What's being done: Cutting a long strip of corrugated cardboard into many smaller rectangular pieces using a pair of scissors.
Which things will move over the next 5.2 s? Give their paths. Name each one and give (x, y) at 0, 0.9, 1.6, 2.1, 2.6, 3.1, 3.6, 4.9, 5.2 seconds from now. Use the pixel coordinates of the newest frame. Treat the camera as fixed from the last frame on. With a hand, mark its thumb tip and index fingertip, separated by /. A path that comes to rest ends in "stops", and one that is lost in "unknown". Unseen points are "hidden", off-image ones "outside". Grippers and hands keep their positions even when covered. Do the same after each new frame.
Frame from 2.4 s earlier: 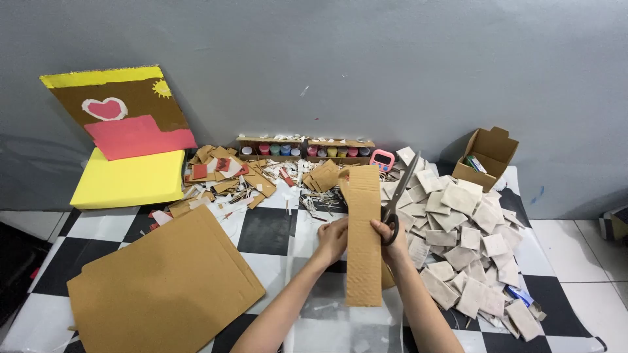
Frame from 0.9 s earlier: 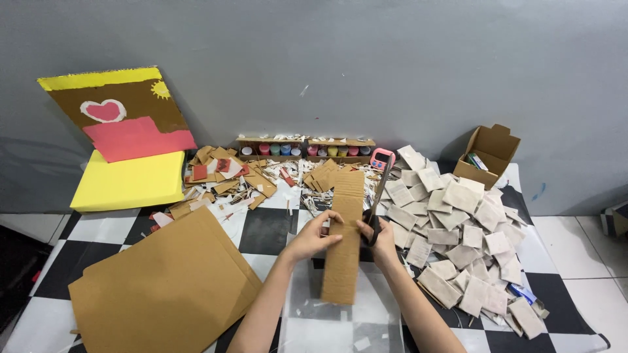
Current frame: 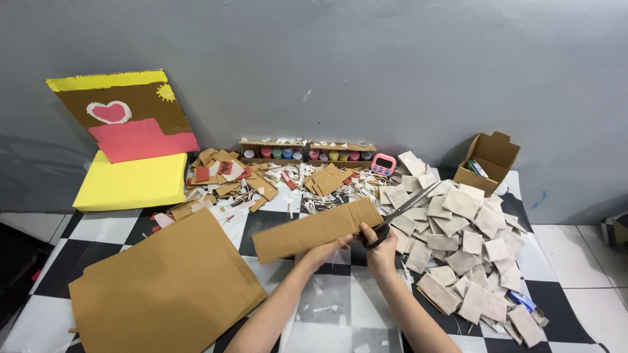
black-handled scissors: (390, 220) (339, 237) (341, 238) (342, 237) (342, 237) (356, 222) (379, 217) (334, 239) (334, 241)
long corrugated cardboard strip: (316, 230) (264, 209) (266, 209) (264, 210) (265, 210) (275, 211) (295, 218) (271, 215) (277, 216)
left hand: (352, 238)/(353, 237) (297, 213)/(287, 202) (300, 211)/(299, 212) (297, 210)/(298, 218) (299, 209)/(298, 219) (307, 213)/(308, 217) (326, 230)/(325, 233) (305, 216)/(300, 209) (312, 218)/(307, 214)
right hand: (360, 222)/(367, 225) (328, 257)/(331, 248) (333, 245)/(334, 253) (334, 246)/(337, 256) (335, 248)/(340, 258) (337, 238)/(341, 240) (354, 229)/(361, 225) (325, 267)/(326, 250) (324, 267)/(325, 253)

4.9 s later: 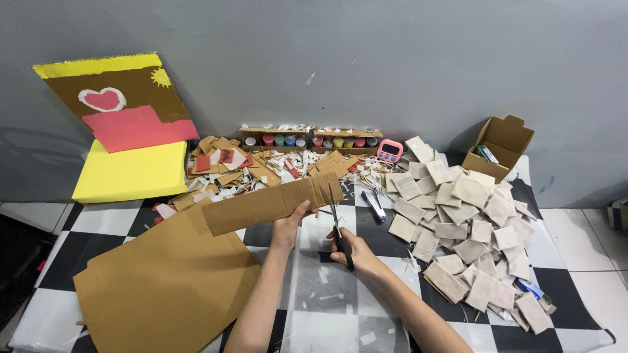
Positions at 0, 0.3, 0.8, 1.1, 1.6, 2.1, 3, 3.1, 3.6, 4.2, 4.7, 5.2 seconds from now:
black-handled scissors: (338, 228) (337, 230) (336, 229) (336, 229) (336, 231) (335, 230) (336, 231) (337, 229) (338, 229) (327, 236) (356, 217) (348, 227)
small cardboard rectangle: hidden hidden hidden hidden hidden hidden hidden hidden hidden hidden (335, 238) (345, 231)
left hand: (307, 205)/(302, 197) (315, 207)/(310, 203) (322, 206)/(315, 202) (322, 204)/(315, 201) (319, 208)/(311, 198) (317, 207)/(308, 198) (316, 207)/(309, 199) (314, 207)/(310, 202) (298, 199)/(305, 191) (304, 199)/(307, 192) (306, 200)/(306, 195) (309, 199)/(305, 197)
right hand: (328, 257)/(329, 240) (328, 257)/(328, 242) (328, 255)/(328, 242) (327, 254)/(327, 245) (328, 243)/(328, 251) (329, 242)/(329, 253) (328, 244)/(335, 255) (329, 242)/(337, 253) (330, 242)/(336, 253) (326, 252)/(328, 261) (345, 237)/(355, 218) (350, 238)/(355, 227)

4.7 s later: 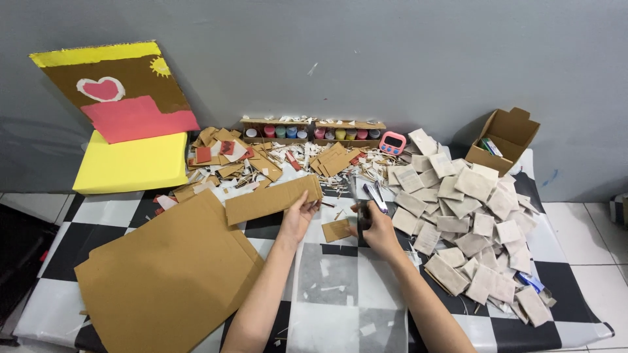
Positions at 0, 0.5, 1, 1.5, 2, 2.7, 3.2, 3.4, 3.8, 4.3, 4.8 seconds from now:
black-handled scissors: (358, 209) (350, 219) (367, 206) (322, 221) (338, 220) (373, 199) (374, 198) (374, 198) (377, 198) (384, 190) (358, 200)
long corrugated cardboard strip: (274, 200) (271, 198) (283, 206) (283, 206) (286, 204) (293, 210) (296, 210) (297, 210) (297, 209) (301, 213) (318, 274)
small cardboard rectangle: (337, 230) (347, 223) (346, 196) (329, 197) (331, 195) (340, 198) (344, 198) (343, 199) (343, 199) (349, 198) (343, 231)
left hand: (308, 192)/(307, 187) (310, 190)/(306, 189) (326, 197)/(324, 194) (323, 190)/(328, 197) (329, 196)/(333, 206) (332, 209)/(324, 197) (336, 219)/(327, 206) (337, 217)/(333, 211) (341, 220)/(338, 219) (312, 212)/(329, 206) (334, 219)/(341, 204)
right hand: (346, 230)/(357, 210) (352, 230)/(357, 219) (352, 207)/(362, 202) (331, 216)/(335, 209) (332, 213)/(342, 207) (345, 203)/(353, 203) (346, 202)/(354, 201) (348, 202)/(355, 202) (350, 202)/(357, 203) (355, 199)/(360, 197) (343, 226)/(348, 219)

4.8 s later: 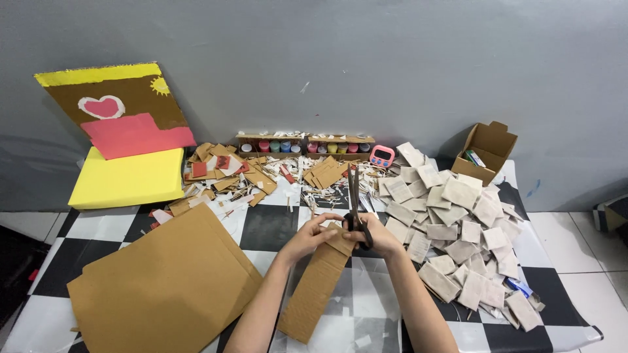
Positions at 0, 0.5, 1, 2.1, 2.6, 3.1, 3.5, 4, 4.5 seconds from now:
black-handled scissors: (353, 211) (358, 204) (370, 206) (352, 212) (432, 195) (394, 202) (389, 204) (391, 203) (359, 218)
long corrugated cardboard strip: (316, 284) (329, 243) (341, 256) (351, 274) (343, 185) (361, 187) (368, 187) (371, 186) (313, 149)
small cardboard rectangle: (339, 241) (308, 203) (328, 212) (319, 238) (291, 182) (317, 202) (324, 204) (326, 203) (283, 189)
left hand: (331, 230)/(338, 215) (299, 203)/(300, 197) (319, 211)/(322, 203) (318, 236)/(333, 220) (296, 188)/(286, 165) (321, 204)/(311, 188) (328, 206)/(320, 187) (330, 205)/(324, 184) (285, 188)/(274, 173)
right hand: (340, 236)/(344, 230) (335, 226)/(339, 219) (340, 219)/(346, 212) (334, 235)/(340, 227) (403, 189)/(404, 191) (364, 198)/(371, 197) (360, 204)/(366, 201) (361, 204)/(365, 200) (347, 231)/(351, 222)

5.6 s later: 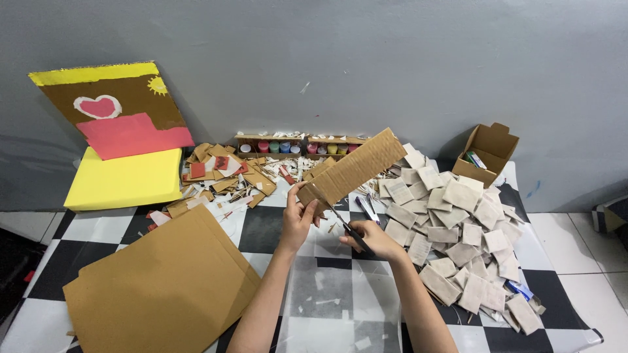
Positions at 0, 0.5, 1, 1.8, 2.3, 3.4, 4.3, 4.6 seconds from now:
black-handled scissors: (344, 225) (343, 225) (341, 226) (336, 224) (336, 222) (355, 204) (354, 202) (376, 196)
long corrugated cardboard strip: (352, 171) (349, 170) (345, 169) (332, 171) (327, 189) (327, 189) (330, 192) (342, 190)
small cardboard rectangle: (312, 199) (308, 197) (305, 197) (306, 197) (309, 199) hidden (311, 227) (310, 222)
small cardboard rectangle: hidden hidden hidden hidden (318, 211) (286, 205) (282, 201) (282, 201)
left hand: (315, 201)/(307, 183) (312, 200)/(301, 181) (309, 200)/(297, 178) (310, 200)/(295, 175) (313, 202)/(298, 175) (287, 199)/(288, 192) (314, 216)/(311, 212) (312, 213)/(313, 209)
right hand: (341, 242)/(346, 243) (336, 241)/(346, 244) (333, 240)/(344, 246) (328, 239)/(343, 248) (328, 235)/(343, 246) (340, 215)/(348, 224) (340, 216)/(349, 224) (352, 207)/(360, 203)

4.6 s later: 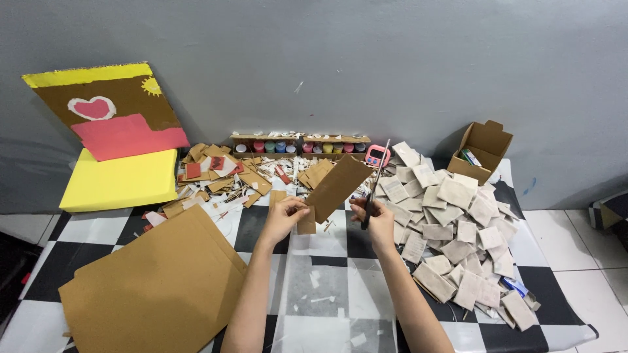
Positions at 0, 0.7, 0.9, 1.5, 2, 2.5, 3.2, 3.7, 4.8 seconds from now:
black-handled scissors: (372, 194) (397, 203) (393, 205) (386, 207) (362, 208) (376, 206) (376, 206) (378, 209) (346, 226)
long corrugated cardboard strip: (338, 188) (357, 195) (354, 196) (350, 200) (346, 193) (361, 188) (361, 189) (367, 190) (313, 164)
small cardboard rectangle: (306, 222) (315, 211) (315, 211) (316, 214) (317, 214) (331, 211) (329, 211) (331, 210) (285, 192)
left hand: (308, 212)/(309, 209) (311, 198)/(309, 191) (311, 198)/(307, 191) (306, 198)/(316, 193) (303, 201)/(314, 194) (310, 206)/(323, 190) (319, 209)/(323, 191) (327, 210)/(328, 201) (287, 195)/(276, 184)
right hand: (348, 206)/(356, 201) (368, 201)/(372, 206) (362, 205)/(365, 208) (355, 208)/(357, 210) (331, 219)/(335, 221) (343, 213)/(348, 217) (343, 215)/(346, 218) (344, 215)/(347, 219) (343, 246)/(347, 241)

